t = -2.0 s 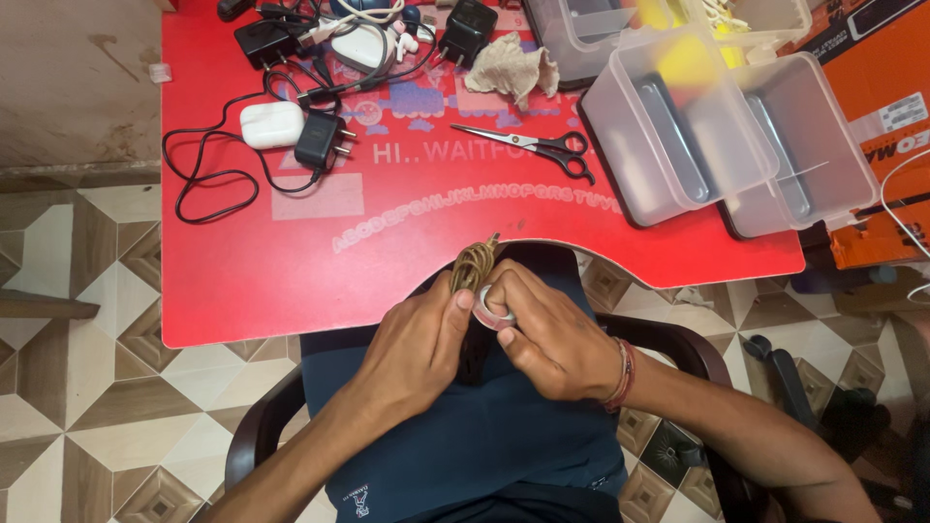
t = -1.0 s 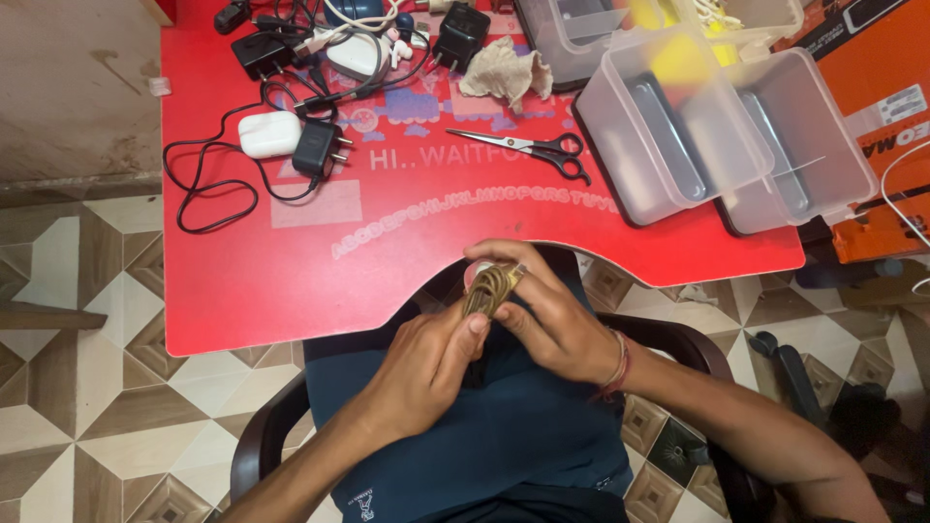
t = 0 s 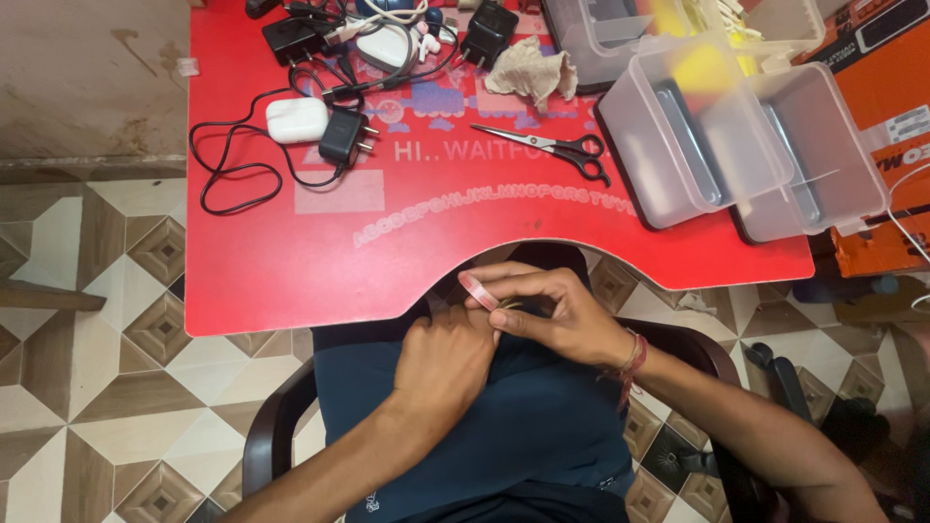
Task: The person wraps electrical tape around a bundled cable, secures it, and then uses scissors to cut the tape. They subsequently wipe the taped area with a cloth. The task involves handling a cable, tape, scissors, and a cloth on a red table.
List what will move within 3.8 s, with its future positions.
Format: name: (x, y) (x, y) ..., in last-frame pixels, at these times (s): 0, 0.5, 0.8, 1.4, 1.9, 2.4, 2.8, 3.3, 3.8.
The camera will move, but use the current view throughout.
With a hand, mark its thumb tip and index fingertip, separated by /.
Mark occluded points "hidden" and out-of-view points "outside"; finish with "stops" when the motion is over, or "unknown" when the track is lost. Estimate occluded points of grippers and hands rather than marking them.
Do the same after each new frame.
coiled golden-brown USB cable: (509, 304) (500, 292) (495, 285) (493, 289) (491, 292) (490, 292) (476, 278) (478, 285) (481, 287)
small roll of tape: (480, 292) (483, 302) (476, 302) (493, 307) (507, 287) (505, 282) (494, 293) (505, 298) (508, 299)
left hand: (494, 328)/(468, 325) (490, 329)/(479, 326) (480, 316)/(481, 289) (466, 303)/(490, 327) (475, 287)/(502, 313) (477, 288)/(513, 310) (466, 282)/(486, 302) (469, 294)/(479, 291) (473, 297)/(481, 296)
right hand: (494, 322)/(473, 301) (485, 324)/(478, 310) (483, 348)/(485, 321) (506, 334)/(500, 316) (533, 298)/(520, 310) (531, 289)/(519, 310) (513, 314)/(503, 305) (511, 322)/(519, 316) (517, 323)/(529, 317)

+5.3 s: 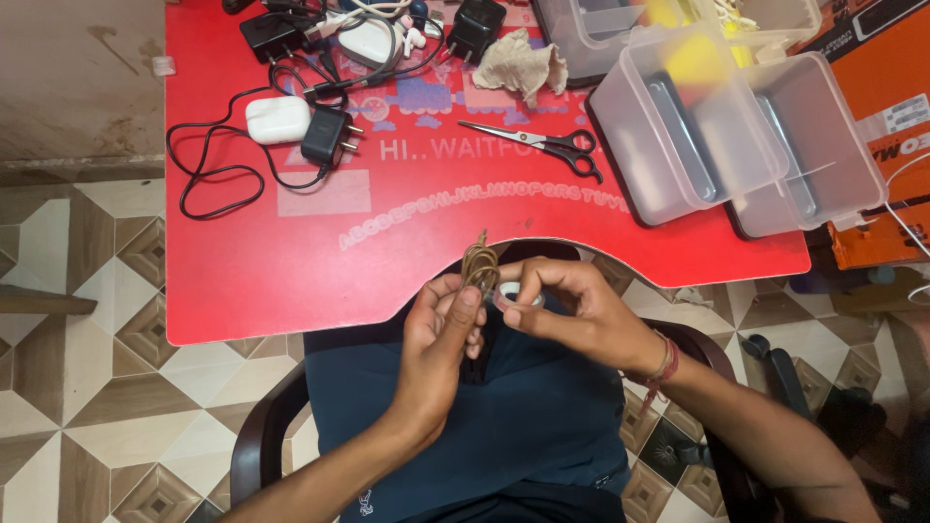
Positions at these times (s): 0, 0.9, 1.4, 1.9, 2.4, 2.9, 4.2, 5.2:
coiled golden-brown USB cable: (478, 282) (473, 282) (475, 292) (478, 318) (482, 322) (474, 320) (477, 284) (475, 286)
left hand: (469, 290)/(476, 287) (464, 288)/(477, 288) (464, 286)/(479, 298) (464, 317)/(483, 325) (477, 315)/(494, 318) (469, 308)/(489, 312) (479, 311)/(462, 270) (476, 307)/(460, 271)
right hand: (513, 320)/(528, 319) (514, 319)/(530, 320) (512, 318)/(534, 316) (508, 349)/(524, 333) (512, 335)/(510, 314) (500, 329)/(506, 290) (498, 318)/(493, 258) (488, 332)/(488, 280)

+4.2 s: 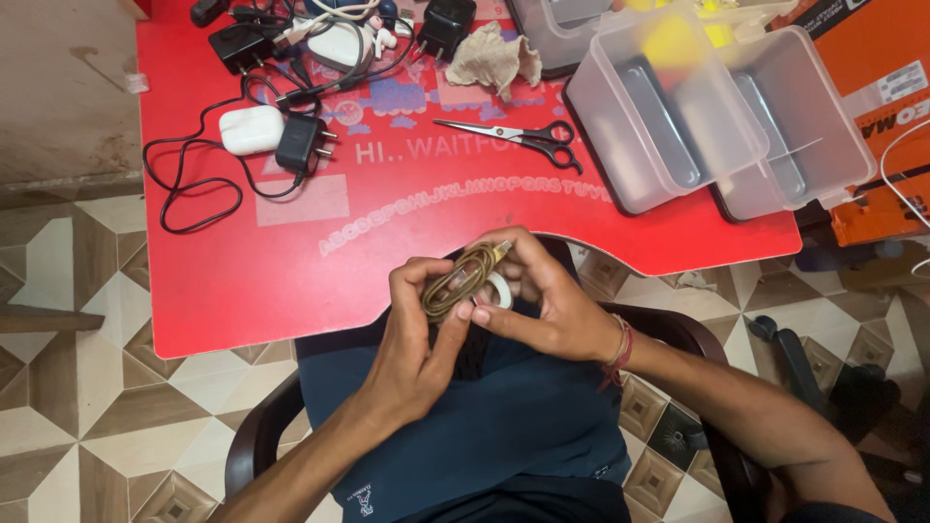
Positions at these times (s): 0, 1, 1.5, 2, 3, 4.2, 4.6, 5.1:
coiled golden-brown USB cable: (459, 280) (458, 283) (455, 274) (415, 256) (365, 239) (358, 226) stops
small roll of tape: (494, 293) (488, 301) (482, 298) (456, 252) (416, 229) (396, 214) (405, 215) (407, 217)
black-handled scissors: (519, 135) (519, 135) (519, 135) (519, 135) (521, 150) (549, 206) (545, 209) (529, 207)
left hand: (463, 307)/(444, 267) (458, 304)/(443, 269) (455, 298)/(448, 265) (433, 273)/(410, 249) (380, 240)/(373, 224) (374, 235)/(378, 218) (377, 234)/(386, 219) (383, 233)/(389, 221)
right hand: (481, 314)/(474, 254) (473, 328)/(471, 276) (471, 327)/(468, 271) (505, 247)/(504, 202) (546, 186)/(539, 165) (583, 239)/(566, 207) (576, 249)/(571, 217) (583, 266)/(558, 210)

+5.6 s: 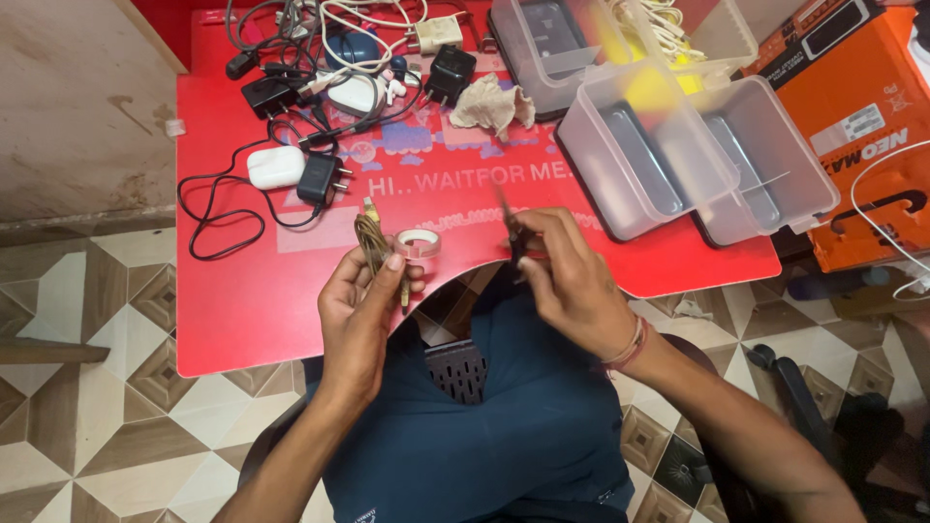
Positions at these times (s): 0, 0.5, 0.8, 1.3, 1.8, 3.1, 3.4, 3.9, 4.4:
black-handled scissors: (514, 232) (453, 322) (432, 360) (448, 324) (454, 306) (444, 332) stops
left hand: (393, 259)/(400, 247) (384, 256)/(394, 245) (371, 254)/(392, 247) (375, 255)/(395, 252) (378, 256)/(393, 259) (385, 258)/(398, 256) (389, 259)/(398, 255) (389, 263)/(394, 259) (396, 266)/(395, 267)
right hand: (526, 260)/(520, 217) (471, 387)/(436, 328) (462, 425)/(420, 373) (464, 387)/(432, 331) (486, 360)/(438, 327) (476, 385)/(429, 342) stops

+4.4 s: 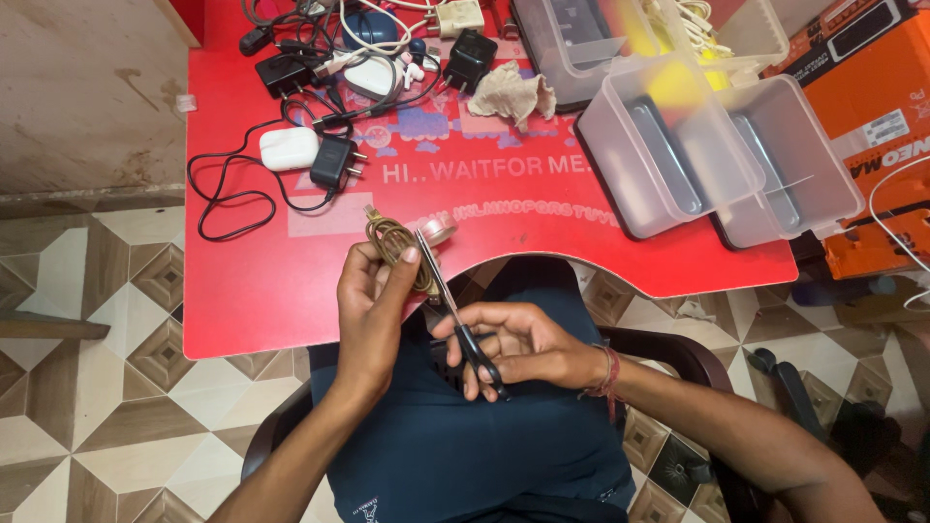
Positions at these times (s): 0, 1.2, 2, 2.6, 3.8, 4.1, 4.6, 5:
coiled golden-brown USB cable: (398, 248) (399, 251) (389, 255) (402, 254) (498, 270) (501, 264) (476, 271) (467, 275)
small roll of tape: (434, 228) (413, 216) stops
black-handled scissors: (458, 321) (457, 319) (523, 235) (535, 183) stops
left hand: (409, 254)/(407, 255) (405, 249)/(408, 251) (399, 248)/(399, 242) (417, 261)/(426, 242) (476, 305)/(487, 278) (461, 292)/(480, 277) (465, 300)/(449, 269) (437, 275)/(446, 258)
right hand: (489, 374)/(440, 328) (488, 371)/(442, 325) (514, 280)/(539, 234) (556, 233)/(556, 205) (535, 251)/(525, 235) (538, 248)/(523, 226) (518, 268)/(500, 234) (514, 287)/(496, 261)

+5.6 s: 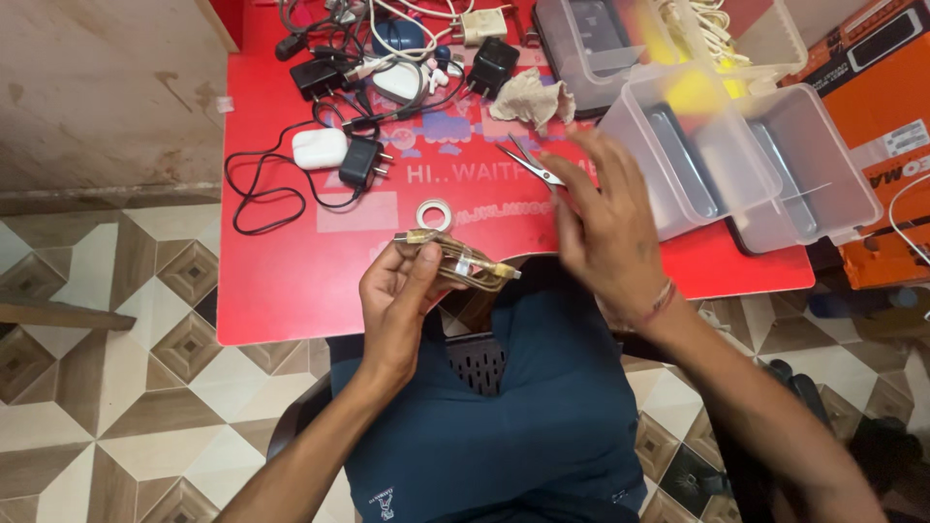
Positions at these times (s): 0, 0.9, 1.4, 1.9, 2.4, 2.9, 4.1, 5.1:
coiled golden-brown USB cable: (458, 261) (456, 262) (444, 276) (456, 308) (458, 311) (476, 280) (463, 280) (489, 249)
crumpled beige cloth: (532, 100) (469, 232) (478, 282) (484, 295) (491, 331) (504, 290) (491, 286) (504, 266)
left hand: (429, 248)/(445, 245) (457, 270)/(446, 246) (473, 286)/(465, 271) (466, 300)/(465, 292) (478, 304)/(484, 286) (483, 302)/(487, 283) (467, 283)/(467, 263) (485, 341)/(459, 269)
right hand: (561, 199)/(550, 157) (501, 248)/(496, 233) (499, 305)/(503, 284) (499, 310)/(486, 281) (507, 300)/(483, 320) (512, 290)/(503, 288) (498, 303)/(498, 278) (511, 282)/(489, 259)

